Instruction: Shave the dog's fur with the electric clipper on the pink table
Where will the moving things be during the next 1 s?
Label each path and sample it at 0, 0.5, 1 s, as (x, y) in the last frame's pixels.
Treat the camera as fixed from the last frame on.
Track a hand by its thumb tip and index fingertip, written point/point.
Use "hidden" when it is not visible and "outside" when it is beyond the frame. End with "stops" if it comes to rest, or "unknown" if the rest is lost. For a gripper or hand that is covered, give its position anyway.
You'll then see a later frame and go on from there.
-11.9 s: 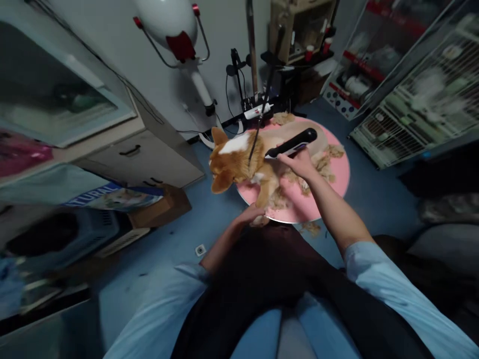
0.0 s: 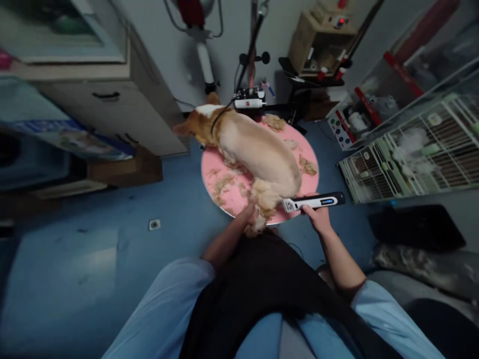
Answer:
black and white electric clipper: (314, 201) (267, 161) (264, 165)
left hand: (266, 195)/(270, 207) (291, 222)/(286, 224) (307, 220)/(302, 221)
right hand: (300, 203)/(301, 196) (263, 174)/(265, 166) (265, 179)/(267, 173)

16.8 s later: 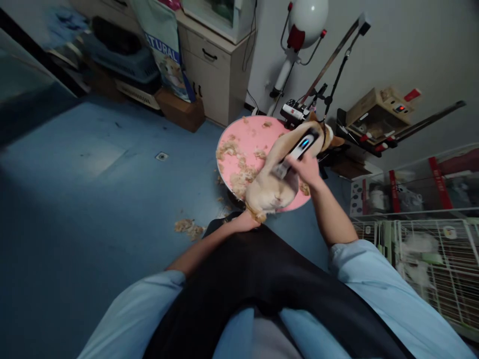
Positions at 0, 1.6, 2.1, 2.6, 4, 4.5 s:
black and white electric clipper: (297, 153) (298, 222) (305, 218) (290, 178) (281, 186) (290, 176)
tan and white corgi dog: (283, 170) (280, 152) (284, 153) (286, 149) (290, 150) (290, 151)
left hand: (262, 221)/(268, 217) (257, 192)/(256, 191) (260, 199)/(257, 201) (243, 198)/(232, 207) (242, 210)/(217, 216) (244, 212)/(220, 220)
right hand: (282, 159)/(286, 158) (292, 225)/(290, 219) (304, 215)/(299, 217) (286, 173)/(286, 171) (277, 183)/(274, 181) (288, 172)/(280, 179)

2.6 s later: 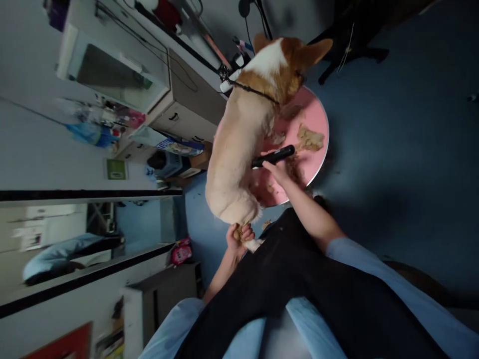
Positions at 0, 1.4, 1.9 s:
black and white electric clipper: (273, 157) (270, 175) (264, 162)
left hand: (238, 220)/(237, 231) (234, 238)/(227, 248) (237, 239)/(232, 248)
right hand: (261, 160)/(265, 154) (259, 179)/(259, 176) (254, 165)/(258, 174)

